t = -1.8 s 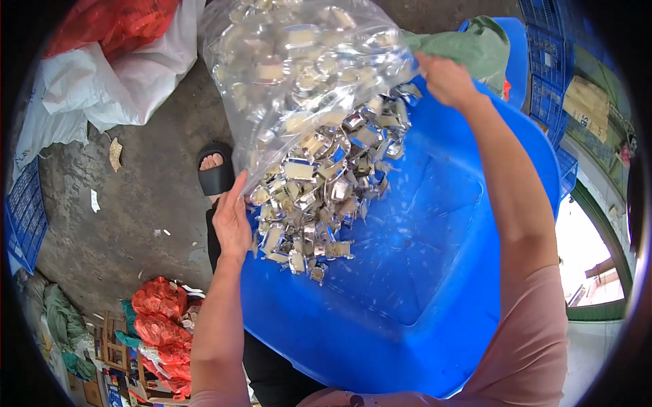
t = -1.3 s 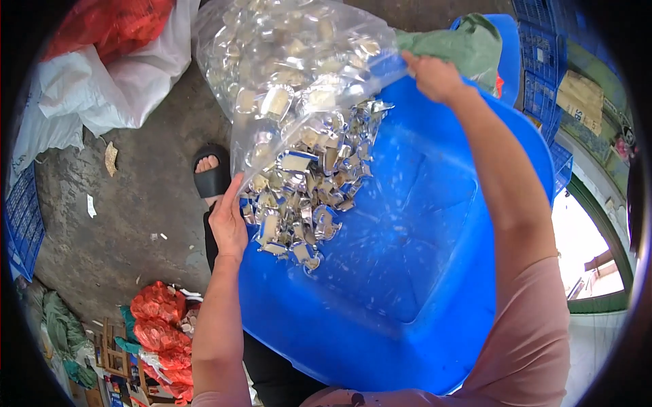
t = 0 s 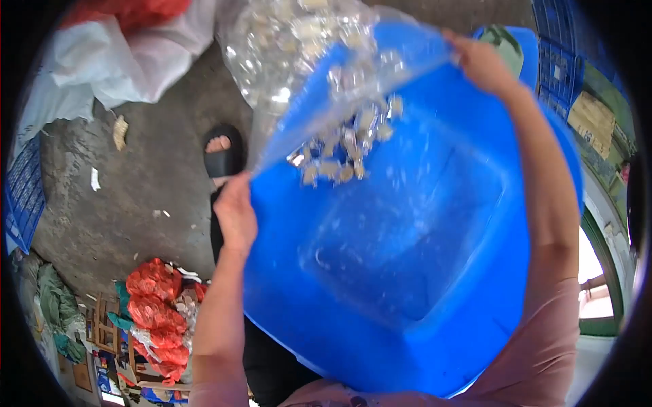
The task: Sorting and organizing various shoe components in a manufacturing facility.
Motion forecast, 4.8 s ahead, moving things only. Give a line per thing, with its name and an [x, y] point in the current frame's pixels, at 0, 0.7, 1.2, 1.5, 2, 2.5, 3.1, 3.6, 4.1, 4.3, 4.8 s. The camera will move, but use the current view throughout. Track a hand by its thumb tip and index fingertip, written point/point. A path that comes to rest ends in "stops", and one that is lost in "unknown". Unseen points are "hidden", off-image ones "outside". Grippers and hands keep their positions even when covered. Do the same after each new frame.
large blue plastic basin: [402, 219] [406, 226] [398, 231] [389, 232] [394, 235] [386, 246] [384, 236] [422, 243] [459, 250] [463, 259] [490, 237]
clear plastic bag of silver buckles: [301, 56] [297, 63] [315, 67] [317, 62] [298, 63] [319, 68] [315, 68] [317, 57] [301, 48] [306, 47] [312, 46]
left hand: [245, 184]/[252, 174] [258, 182]/[260, 169] [251, 171]/[255, 165] [243, 159]/[252, 156] [237, 154]/[250, 163] [232, 147]/[243, 146] [230, 136]/[243, 131] [243, 138]/[251, 136] [206, 147]/[216, 141] [218, 136]/[216, 141] [222, 121]/[225, 135]
right hand: [458, 56]/[440, 35] [464, 72]/[452, 49] [463, 90]/[459, 63] [467, 102]/[453, 75] [472, 105]/[461, 81] [461, 124]/[454, 103] [517, 153]/[520, 142] unknown

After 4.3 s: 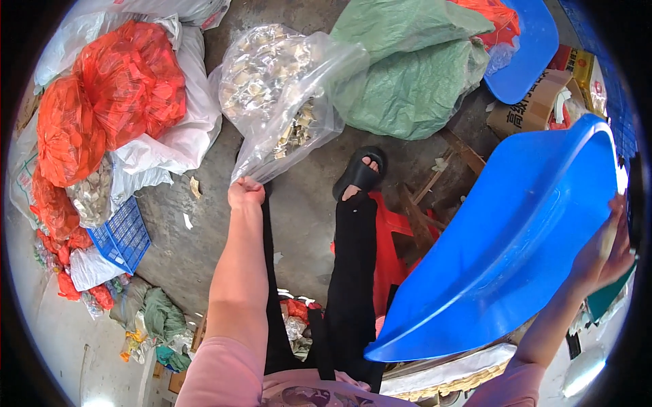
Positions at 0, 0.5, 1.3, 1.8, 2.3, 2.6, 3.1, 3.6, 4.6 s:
large blue plastic basin: [514, 254] [446, 210] stops
clear plastic bag of silver buckles: [277, 92] [266, 93] [162, 137] [182, 124] [204, 124] [215, 125] [188, 129] [186, 131] [200, 106]
left hand: [241, 180]/[238, 184] [233, 171]/[232, 180] [108, 227]/[117, 225] [118, 172]/[122, 169] [187, 148]/[187, 123] [145, 99]/[164, 93] [156, 110]/[168, 96] [158, 115]/[172, 106] [174, 175]/[167, 172]
right hand: [619, 221]/[627, 201] [336, 127]/[380, 116] [332, 145]/[354, 86] [276, 101]/[297, 60] [229, 162]/[220, 150] [290, 183]/[291, 180] [263, 121]/[258, 110] [265, 128]/[261, 119] [194, 174]/[182, 162]

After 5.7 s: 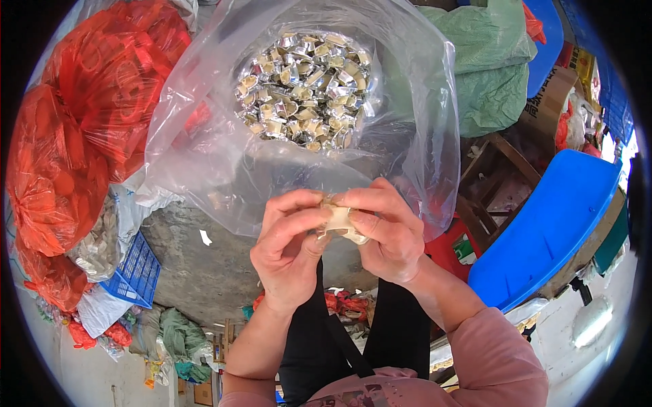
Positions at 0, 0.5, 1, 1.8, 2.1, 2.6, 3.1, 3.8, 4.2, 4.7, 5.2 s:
clear plastic bag of silver buckles: [306, 107] [306, 107] [306, 107] [325, 115] [311, 126] [286, 138] [299, 132] [296, 122] stops
silver and beige shoe buckle: [338, 217] [334, 220] [339, 200] [339, 103] hidden hidden hidden hidden hidden hidden hidden
silver and beige shoe buckle: hidden hidden hidden hidden hidden [290, 105] [292, 140] [302, 190] [296, 185] [312, 207] [306, 212]
left hand: [329, 233]/[324, 219] [326, 229]/[319, 222] [327, 204]/[325, 195] [308, 175]/[307, 144] [271, 168]/[268, 140] [234, 157]/[229, 133] [238, 162]/[237, 141] [285, 186]/[284, 181] [271, 178]/[266, 174] [307, 216]/[301, 210] [295, 217]/[287, 215]
right hand: [342, 222]/[351, 218] [338, 229]/[345, 223] [342, 206]/[345, 194] [352, 108]/[349, 99] [307, 95]/[304, 85] [303, 107]/[291, 97] [312, 134]/[300, 122] [302, 187]/[291, 177] [313, 200]/[300, 180] [321, 214]/[309, 192] [321, 218]/[309, 200]

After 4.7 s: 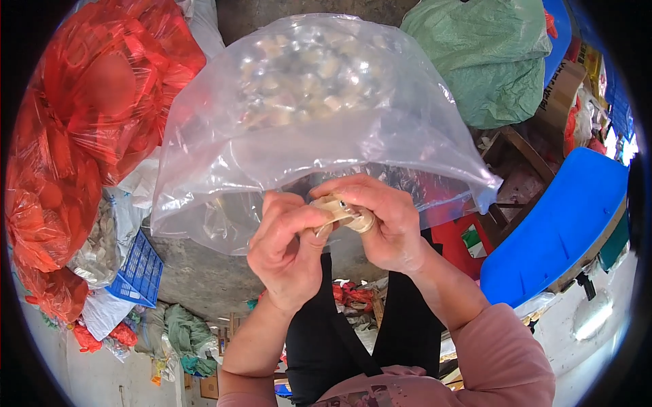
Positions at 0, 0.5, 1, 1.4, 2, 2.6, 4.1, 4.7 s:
clear plastic bag of silver buckles: [316, 112] [316, 112] [316, 112] [334, 131] [285, 163] [299, 163] [271, 181] [276, 176]
silver and beige shoe buckle: [334, 210] [327, 216] [324, 171] hidden hidden hidden hidden hidden
left hand: [329, 220]/[322, 214] [316, 223]/[306, 221] [319, 195]/[302, 170] [271, 208]/[280, 200] [245, 212]/[251, 204] [241, 215]/[241, 206] [202, 178]/[187, 153] [223, 192]/[204, 176]
right hand: [341, 216]/[331, 193] [341, 220]/[332, 203] [343, 180]/[332, 155] [357, 80]/[347, 70] [294, 102]/[278, 96] [326, 132]/[308, 124] [324, 122]/[304, 113] [333, 137]/[314, 127]

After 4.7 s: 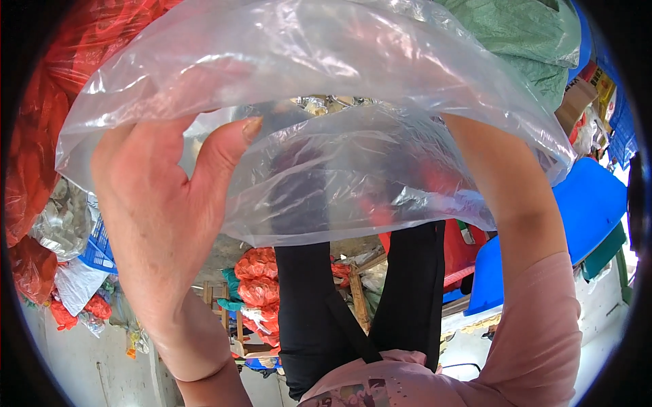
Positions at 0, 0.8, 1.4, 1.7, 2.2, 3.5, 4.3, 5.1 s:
clear plastic bag of silver buckles: [321, 107] [324, 123] [342, 110] [329, 88] [357, 85] [406, 152] [454, 180] [442, 157]
left hand: [234, 122]/[208, 100] [226, 123]/[199, 99] [239, 159]/[226, 109] [157, 229]/[94, 165] [207, 135]/[151, 89] [313, 344]/[315, 343] [457, 245]/[451, 241] [437, 251]/[443, 216]
right hand: [350, 93]/[329, 81] [357, 126]/[340, 115] [364, 145]/[354, 126] [412, 136]/[407, 102] [506, 212]/[532, 184] [451, 280]/[460, 266] [467, 274]/[477, 269] [433, 280]/[434, 263]

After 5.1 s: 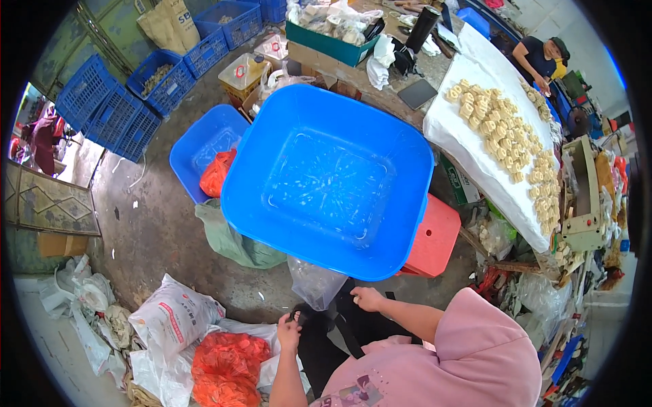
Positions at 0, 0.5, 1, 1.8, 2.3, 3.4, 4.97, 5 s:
left hand: [296, 321]/[290, 315] [228, 373]/[225, 368] [208, 378]/[205, 373] [136, 272]/[138, 267] [120, 208]/[123, 204] [212, 178]/[214, 176] [190, 179]/[191, 179] [190, 179]/[191, 179]
right hand: [355, 299]/[351, 293] [320, 298]/[321, 287] [261, 295]/[260, 285] [209, 226]/[214, 220] [196, 205]/[203, 201] [235, 199]/[243, 192] [218, 206]/[217, 192] [218, 205]/[217, 191]

